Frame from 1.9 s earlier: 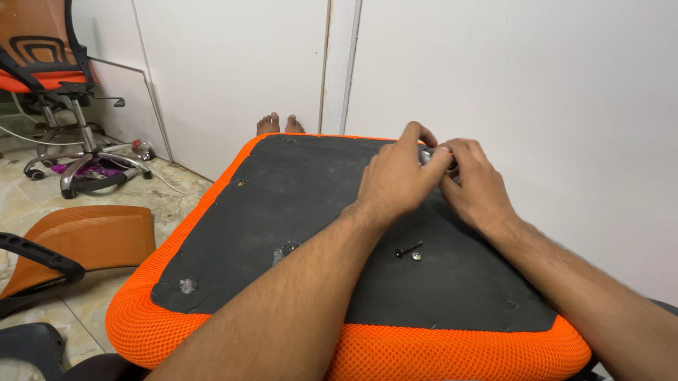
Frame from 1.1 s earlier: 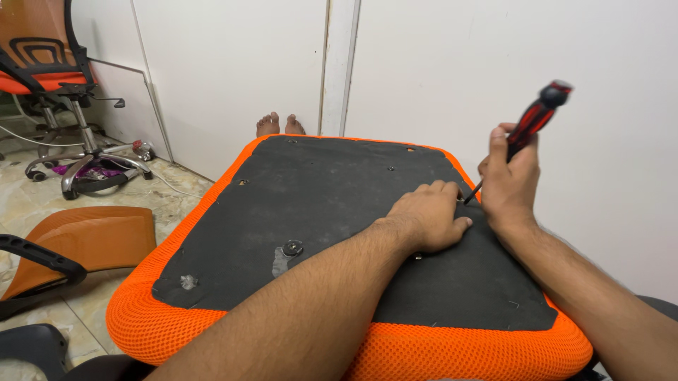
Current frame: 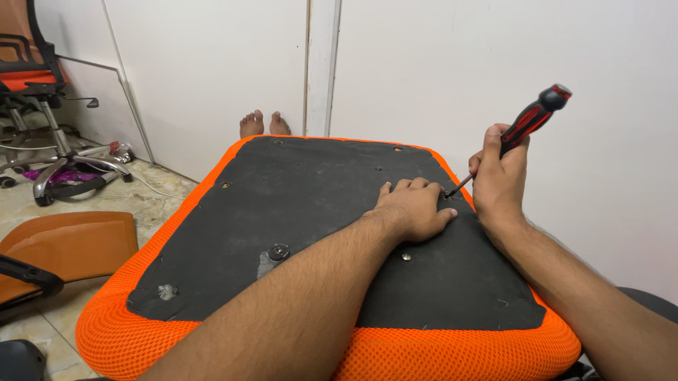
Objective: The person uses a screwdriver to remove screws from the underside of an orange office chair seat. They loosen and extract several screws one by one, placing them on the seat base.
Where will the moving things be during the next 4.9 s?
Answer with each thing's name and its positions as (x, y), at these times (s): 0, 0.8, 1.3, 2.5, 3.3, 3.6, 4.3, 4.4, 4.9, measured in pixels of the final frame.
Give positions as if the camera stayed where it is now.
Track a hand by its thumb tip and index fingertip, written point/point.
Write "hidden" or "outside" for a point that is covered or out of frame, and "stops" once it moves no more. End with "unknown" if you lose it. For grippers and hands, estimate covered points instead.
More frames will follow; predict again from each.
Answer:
red and black screwdriver: (511, 139) (498, 130) (497, 126) (479, 113) (458, 121) (473, 118) (467, 118) (466, 119) (478, 121)
left hand: (452, 214)/(437, 191) (455, 210)/(439, 192) (452, 211)/(443, 188) (451, 212)/(448, 190) (290, 108)/(286, 104) (290, 116)/(287, 117) (287, 114)/(285, 118) stops
right hand: (494, 128)/(489, 133) (476, 125)/(478, 122) (476, 123)/(476, 124) (464, 124)/(475, 121) (447, 130)/(464, 123) (456, 125)/(481, 113) (453, 126)/(476, 111) (454, 125)/(471, 112) (464, 125)/(479, 111)

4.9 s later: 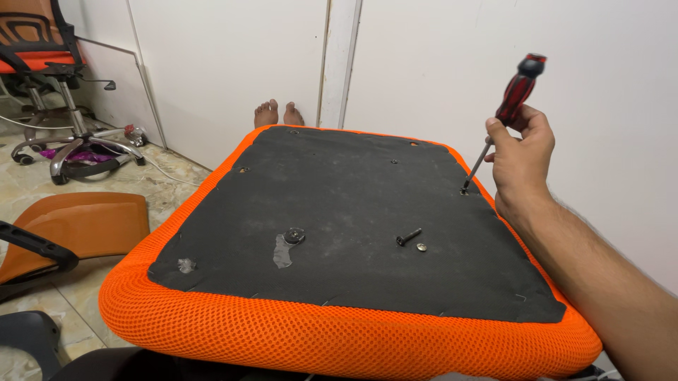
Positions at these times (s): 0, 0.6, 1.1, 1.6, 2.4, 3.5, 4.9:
red and black screwdriver: (504, 117) (506, 113) (507, 114) (504, 110) (511, 112) (511, 114) (517, 111)
small metal screw: (463, 194) (463, 191) (468, 193) (470, 193) (472, 192) (479, 192) (485, 185)
left hand: (305, 99)/(302, 106) (298, 97)/(297, 107) (389, 94)/(385, 108) (472, 192)/(472, 181) (470, 206)/(471, 175) (472, 213)/(473, 172) (479, 217)/(479, 171)
right hand: (491, 121)/(506, 108) (503, 120)/(527, 100) (501, 120)/(530, 104) (504, 123)/(534, 93) (498, 115)/(566, 48) (512, 95)/(539, 45) (516, 82)/(537, 48)

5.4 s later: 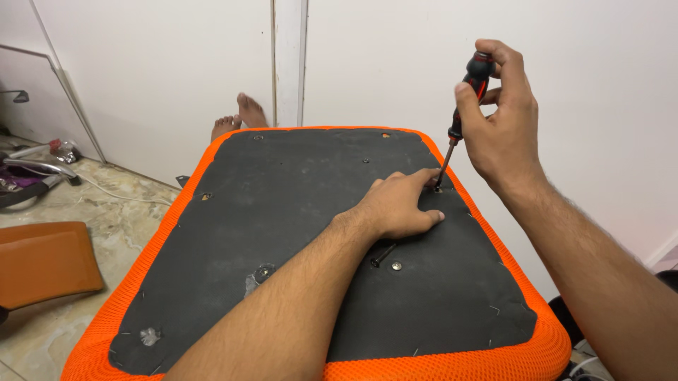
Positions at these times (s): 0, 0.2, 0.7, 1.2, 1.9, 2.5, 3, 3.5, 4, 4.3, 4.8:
red and black screwdriver: (463, 112) (460, 112) (463, 114) (465, 111) (469, 118) (469, 113) (466, 109) (470, 112) (473, 116) (471, 117) (468, 125)
left hand: (438, 219)/(434, 171) (439, 221)/(432, 174) (438, 221)/(433, 174) (438, 220)/(433, 173) (438, 223)/(432, 173) (448, 224)/(436, 168) (446, 219)/(429, 163) (448, 218)/(432, 168) (448, 220)/(436, 170) (450, 224)/(438, 171) (452, 229)/(441, 175)
right hand: (462, 86)/(479, 49) (463, 91)/(475, 50) (463, 96)/(485, 48) (461, 92)/(485, 43) (465, 96)/(491, 51) (471, 89)/(494, 48) (481, 92)/(499, 44) (480, 98)/(500, 52) (485, 103)/(507, 53) (472, 102)/(498, 54) (472, 113)/(491, 63)

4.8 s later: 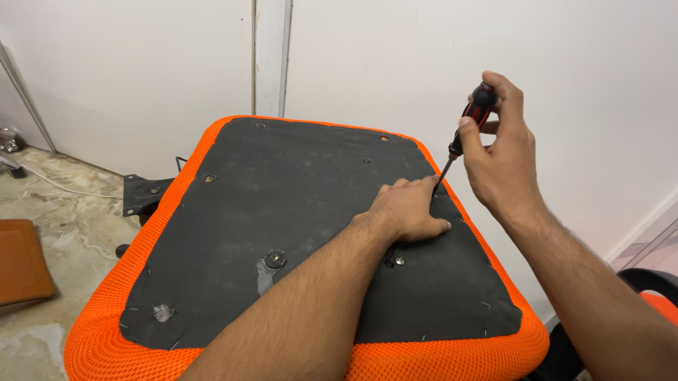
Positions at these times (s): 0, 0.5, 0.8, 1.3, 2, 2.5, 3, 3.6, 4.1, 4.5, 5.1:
left hand: (443, 230)/(431, 179) (442, 229)/(433, 178) (442, 230)/(431, 179) (442, 229)/(430, 180) (440, 231)/(429, 184) (441, 229)/(430, 182) (446, 232)/(434, 178) (445, 229)/(432, 188) (444, 230)/(436, 195) (446, 232)/(439, 202) (445, 231)/(438, 206)
right hand: (468, 122)/(488, 79) (475, 119)/(495, 67) (467, 116)/(495, 71) (471, 114)/(495, 73) (467, 121)/(488, 76) (464, 118)/(486, 70) (479, 112)/(504, 69) (478, 113)/(507, 71) (468, 116)/(489, 72) (475, 112)/(493, 74) (473, 112)/(486, 66)

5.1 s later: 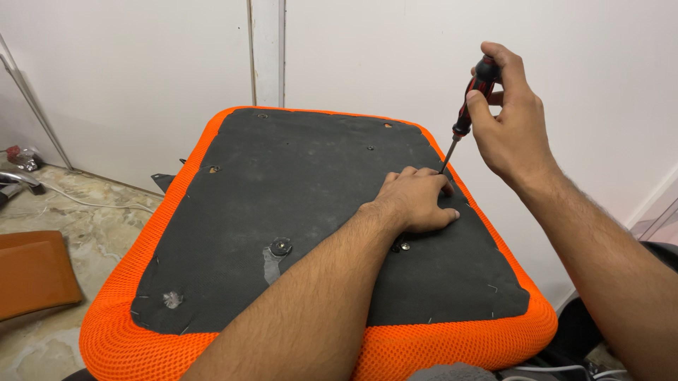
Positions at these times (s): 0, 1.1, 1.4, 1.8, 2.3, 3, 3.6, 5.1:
right hand: (475, 94)/(485, 47) (473, 97)/(488, 56) (473, 97)/(486, 54) (472, 101)/(493, 58) (471, 98)/(488, 55) (460, 98)/(472, 55) (478, 98)/(490, 48) (465, 97)/(473, 59)

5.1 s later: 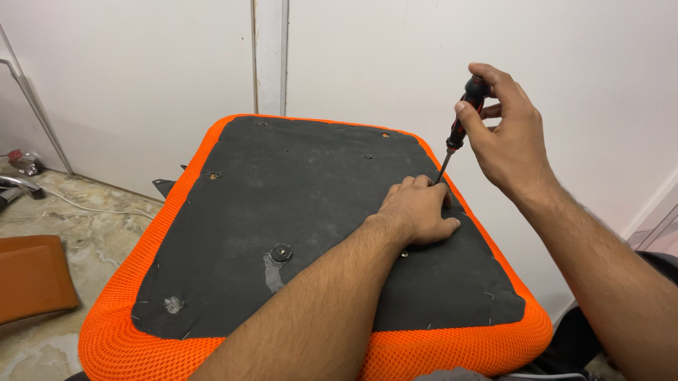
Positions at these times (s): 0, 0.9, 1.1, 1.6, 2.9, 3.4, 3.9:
red and black screwdriver: (461, 127) (468, 125) (468, 126) (472, 128) (464, 180) (426, 153) (428, 155)
left hand: (453, 227)/(443, 202) (452, 227)/(442, 203) (451, 227)/(442, 202) (452, 227)/(442, 204) (443, 200)/(435, 176) (412, 177)/(408, 158) (411, 180)/(409, 161)
right hand: (465, 109)/(473, 72) (476, 113)/(492, 64) (470, 111)/(485, 68) (475, 111)/(502, 67) (475, 144)/(460, 165) (446, 176)/(446, 159) (440, 186)/(430, 184)

